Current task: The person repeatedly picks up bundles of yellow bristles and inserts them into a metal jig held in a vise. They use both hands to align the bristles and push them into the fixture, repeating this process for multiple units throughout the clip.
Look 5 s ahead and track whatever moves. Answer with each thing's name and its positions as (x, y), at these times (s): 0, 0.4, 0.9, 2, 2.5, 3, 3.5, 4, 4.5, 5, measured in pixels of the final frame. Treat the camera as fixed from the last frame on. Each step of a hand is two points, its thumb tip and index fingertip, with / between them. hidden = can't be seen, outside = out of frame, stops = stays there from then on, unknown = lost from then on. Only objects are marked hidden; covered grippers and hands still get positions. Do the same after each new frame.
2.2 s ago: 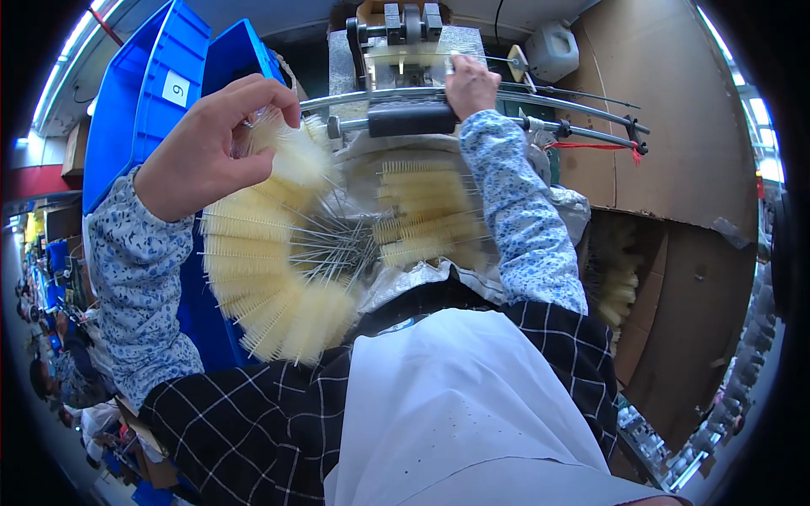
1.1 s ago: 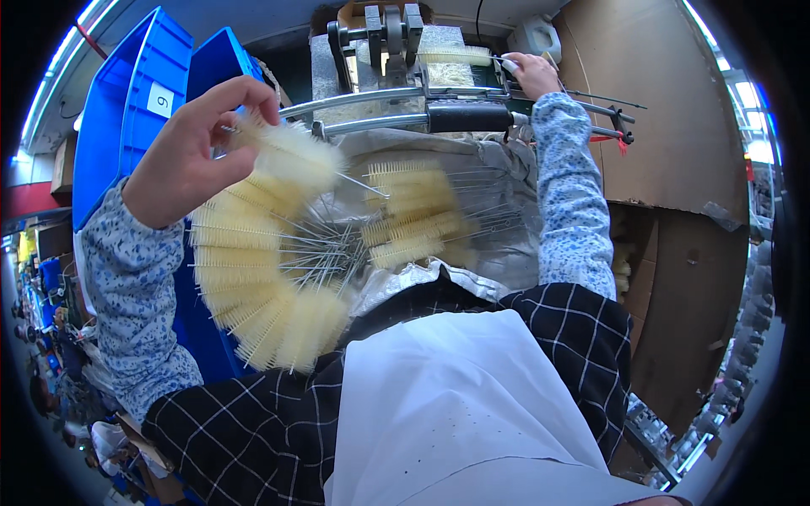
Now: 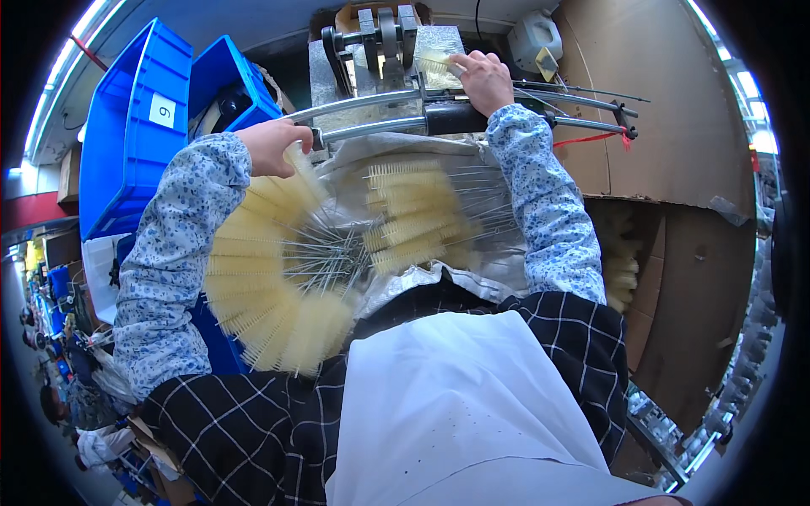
sliding metal jig with black grip: (464, 118) (464, 118) (464, 118) (369, 127) (407, 123) (466, 118) (466, 118) (466, 118) (466, 118) (448, 118)
yellow bristle wire brush: (443, 63) (443, 63) (444, 56) (371, 60) (402, 58) (460, 57) hidden hidden hidden hidden
yellow bristle wire brush: (306, 177) (309, 178) (309, 173) (290, 177) (285, 178) (317, 152) (392, 129) (441, 61) (441, 53) (436, 54)
yellow bristle wire brush: hidden hidden hidden hidden hidden (272, 190) (281, 187) (286, 186) (262, 154) (257, 153)
left hand: (287, 172)/(303, 150) (284, 171)/(297, 157) (262, 167)/(277, 146) (252, 170)/(271, 149) (243, 172)/(262, 148) (255, 132)/(267, 103) (370, 143)/(381, 100) (257, 181)/(272, 164) (224, 147)/(229, 124) (209, 152)/(223, 125)
right hand: (459, 70)/(450, 59) (457, 70)/(449, 59) (452, 62)/(443, 48) (411, 76)/(411, 61) (446, 74)/(444, 61) (518, 59)/(511, 54) (414, 137)/(399, 131) (452, 67)/(442, 56) (451, 63)/(443, 43) (477, 71)/(479, 53)

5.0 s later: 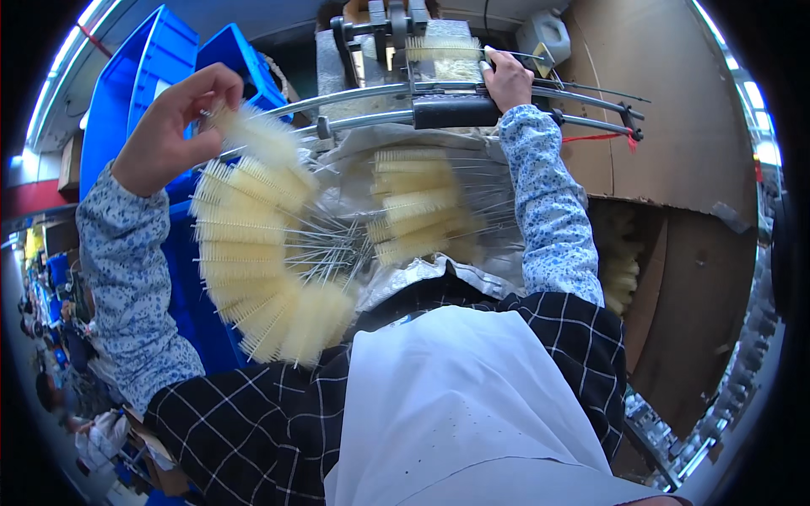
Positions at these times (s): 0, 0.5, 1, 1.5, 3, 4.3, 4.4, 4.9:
sliding metal jig with black grip: (456, 111) (375, 117) (431, 114) (478, 112) (478, 112) (376, 118) (372, 118) (475, 113)
yellow bristle wire brush: (445, 48) (375, 54) (427, 50) (477, 54) hidden hidden hidden hidden
yellow bristle wire brush: (263, 137) (267, 144) (268, 155) (272, 147) (451, 58) (375, 53) (373, 53) (464, 49)
yellow bristle wire brush: hidden hidden hidden hidden (235, 216) (244, 200) (249, 199) (249, 183)
left hand: (214, 134)/(230, 108) (224, 143)/(241, 118) (214, 153)/(232, 126) (216, 149)/(235, 116) (201, 244)/(203, 206) (208, 235)/(214, 190) (213, 230)/(221, 186) (205, 209)/(206, 170)
right hand: (486, 66)/(488, 49) (417, 66)/(419, 55) (467, 67)/(468, 54) (534, 61)/(527, 53) (463, 64)/(454, 55) (420, 63)/(421, 57) (416, 66)/(417, 55) (504, 62)/(504, 54)

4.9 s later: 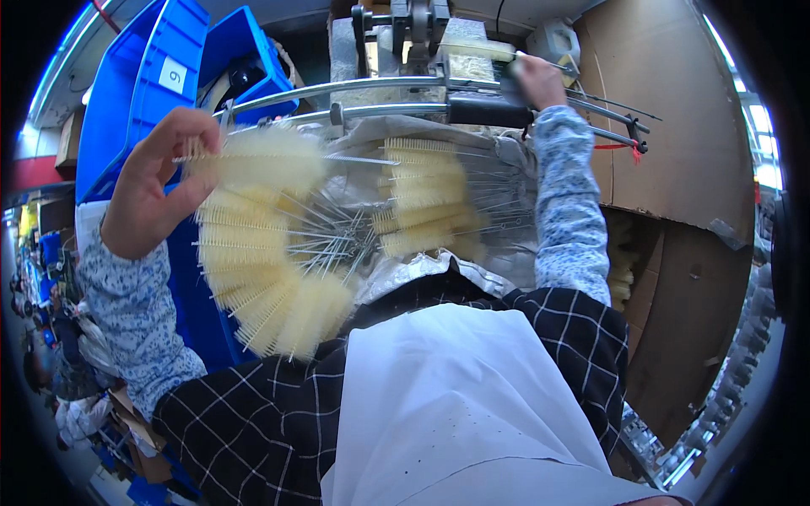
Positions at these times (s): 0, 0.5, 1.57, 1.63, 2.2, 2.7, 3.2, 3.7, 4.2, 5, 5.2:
sliding metal jig with black grip: (489, 111) (489, 111) (489, 111) (489, 111) (487, 111) (409, 109) (439, 109) (489, 112) stops
yellow bristle wire brush: (481, 49) (486, 88) hidden hidden hidden hidden hidden hidden hidden hidden hidden
yellow bristle wire brush: (263, 158) (354, 145) (467, 55) (465, 50) (480, 49) (410, 44) (439, 45) (493, 52) hidden hidden hidden
yellow bristle wire brush: hidden hidden (249, 160) (252, 154) (280, 155) (270, 153) (279, 150) (303, 121) (384, 128) (465, 55) (464, 55)
left hand: (211, 183)/(217, 141) (321, 145)/(327, 109) (217, 164)/(234, 131) (209, 163)/(228, 126) (216, 162)/(240, 120) (214, 163)/(237, 123) (220, 155)/(248, 116) (256, 118)/(265, 94) (344, 147)/(348, 88) (201, 178)/(205, 148) (189, 178)/(192, 144)
right hand: (520, 65)/(520, 57) (553, 103)/(542, 94) (484, 63)/(475, 47) (482, 59)/(470, 44) (514, 70)/(520, 55) (452, 64)/(452, 56) (479, 66)/(480, 54) (548, 69)/(538, 60) (425, 123)/(412, 102) (486, 64)/(473, 48) (485, 62)/(472, 47)

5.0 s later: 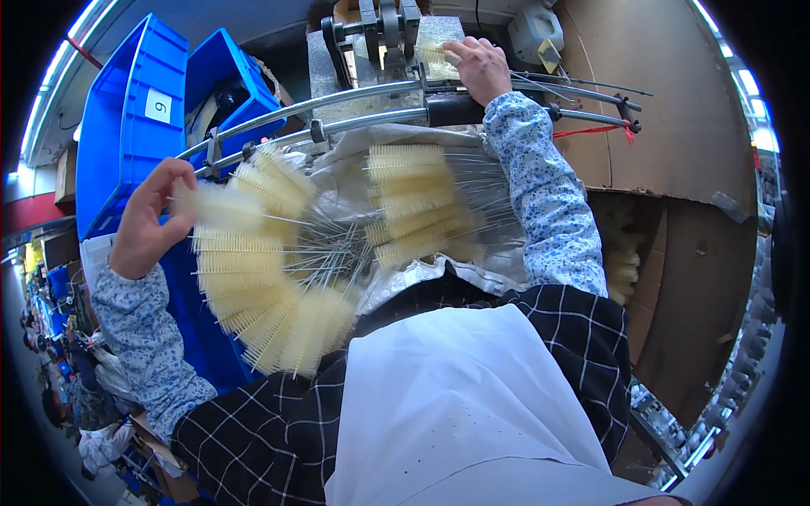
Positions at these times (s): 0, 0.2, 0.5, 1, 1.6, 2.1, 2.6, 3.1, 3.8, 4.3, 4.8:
sliding metal jig with black grip: (467, 109) (467, 109) (467, 109) (474, 109) (380, 117) (429, 110) (468, 109) (468, 109) (468, 109) (468, 109) (430, 110)
yellow bristle wire brush: (439, 53) (439, 53) (439, 47) (459, 45) (376, 50) (421, 46) (475, 46) hidden hidden hidden hidden
yellow bristle wire brush: (224, 207) (216, 205) (227, 198) (232, 191) (228, 193) (243, 185) (268, 187) (354, 170) (439, 53) (451, 46) (423, 45)
yellow bristle wire brush: hidden hidden hidden hidden hidden hidden hidden hidden (249, 260) (236, 216) (229, 221)
left hand: (189, 215)/(189, 185) (177, 217)/(175, 184) (189, 215)/(191, 177) (184, 209)/(188, 169) (182, 208)/(189, 165) (185, 200)/(186, 157) (210, 196)/(214, 156) (325, 190)/(337, 135) (233, 277)/(238, 240) (209, 242)/(207, 201) (201, 250)/(201, 198)
right hand: (461, 60)/(446, 44) (460, 57)/(445, 44) (462, 49)/(438, 38) (493, 62)/(499, 43) (422, 61)/(422, 54) (464, 62)/(464, 52) (537, 59)/(530, 53) (386, 175)/(361, 150) (459, 61)/(446, 47) (479, 58)/(482, 34) (468, 64)/(469, 50)

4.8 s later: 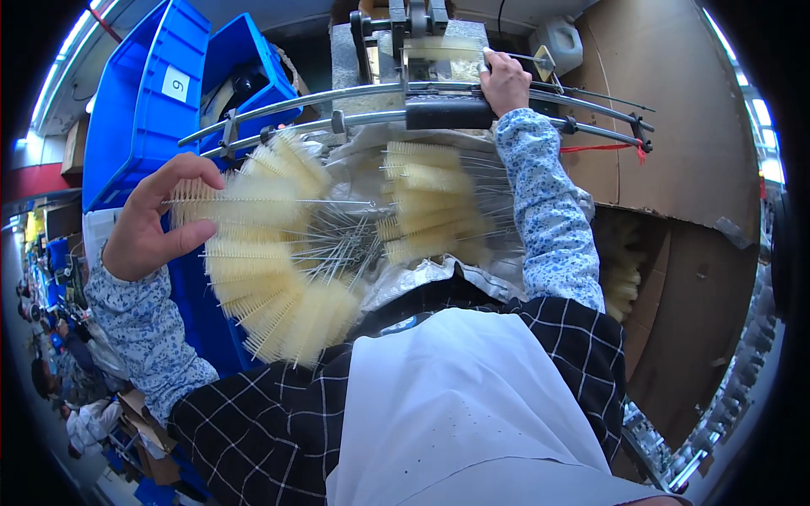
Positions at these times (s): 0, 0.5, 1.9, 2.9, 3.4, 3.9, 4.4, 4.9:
sliding metal jig with black grip: (449, 113) (397, 114) (488, 115) (488, 115) (447, 113) (392, 116) (489, 114) (489, 114)
yellow bristle wire brush: (447, 48) (398, 48) hidden hidden hidden hidden hidden hidden
yellow bristle wire brush: (246, 201) (272, 190) (475, 62) (479, 52) (446, 49) (395, 48) (485, 51) (457, 186)
yellow bristle wire brush: hidden hidden (257, 252) (253, 249) (241, 244) (253, 238) (256, 233) (390, 195)
left hand: (214, 228)/(219, 176) (226, 218)/(239, 182) (245, 265)/(251, 207) (204, 249)/(198, 238) (194, 250)/(188, 231) (194, 267)/(187, 255) (194, 258)/(186, 244) (340, 206)/(345, 177)
right hand: (490, 71)/(492, 57) (445, 65)/(445, 54) (492, 74)/(478, 62) (514, 71)/(521, 48) (485, 69)/(486, 54) (442, 64)/(439, 56) (526, 57)/(526, 46) (525, 147)/(509, 123)

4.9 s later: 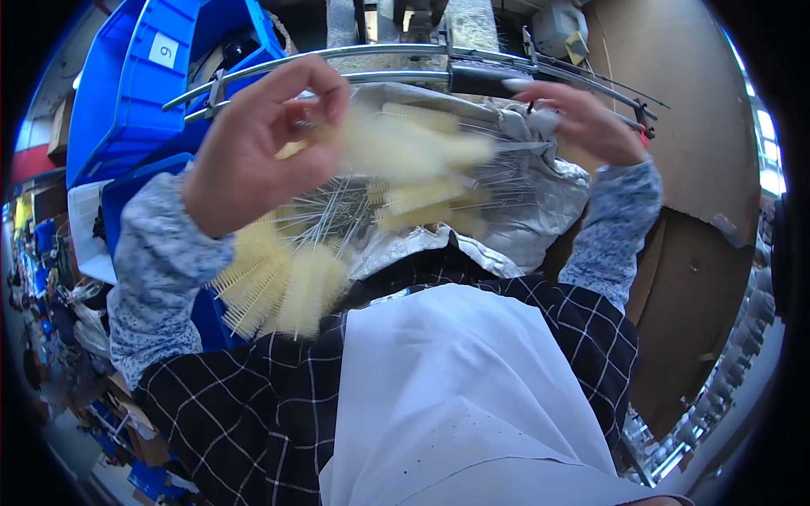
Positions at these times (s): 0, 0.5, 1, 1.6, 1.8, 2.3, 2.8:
sliding metal jig with black grip: (489, 82) (489, 82) (489, 82) (489, 83) (470, 80) (385, 76) (485, 81)
yellow bristle wire brush: (386, 145) (477, 30) (468, 24) (483, 21) (466, 17) (391, 10) (480, 18)
yellow bristle wire brush: (311, 288) (311, 288) (310, 281) (216, 259) (200, 248) (217, 231) (204, 215)
left hand: (328, 157)/(336, 123) (292, 345)/(325, 311) (286, 316)/(298, 291) (161, 304)/(131, 273) (150, 289)/(120, 257) (164, 272)/(137, 230) (144, 253)/(125, 216)
right hand: (530, 115)/(514, 90) (502, 43)/(491, 26) (492, 35)/(481, 22) (520, 40)/(530, 26) (506, 38)/(511, 23) (438, 23)/(439, 20) (518, 36)/(517, 28)

